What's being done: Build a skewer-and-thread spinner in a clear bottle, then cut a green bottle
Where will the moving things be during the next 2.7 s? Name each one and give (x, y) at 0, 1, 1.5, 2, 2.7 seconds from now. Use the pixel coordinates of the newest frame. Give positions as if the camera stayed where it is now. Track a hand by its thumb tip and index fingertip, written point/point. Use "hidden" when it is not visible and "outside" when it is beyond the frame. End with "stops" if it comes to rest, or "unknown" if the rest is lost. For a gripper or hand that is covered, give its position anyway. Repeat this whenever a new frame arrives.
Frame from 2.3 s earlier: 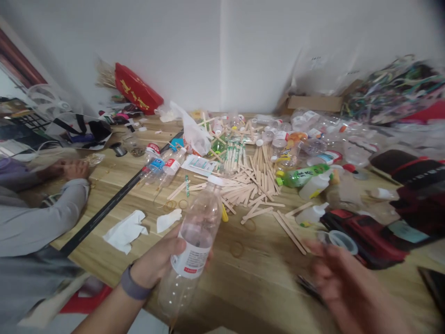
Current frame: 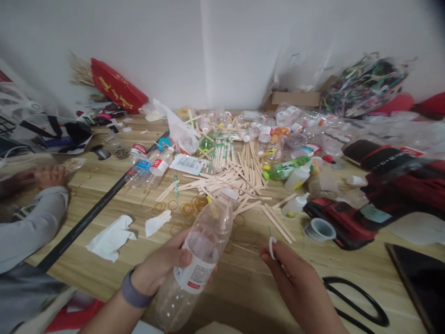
clear plastic bottle with white cap and red-and-white label: (197, 261) (185, 256) (145, 232) (178, 239) (211, 247)
left hand: (190, 256)/(213, 242) (175, 256)/(201, 245) (132, 223)/(165, 217) (168, 231)/(197, 221) (203, 244)/(228, 233)
right hand: (262, 251)/(261, 263) (297, 237)/(283, 227) unknown

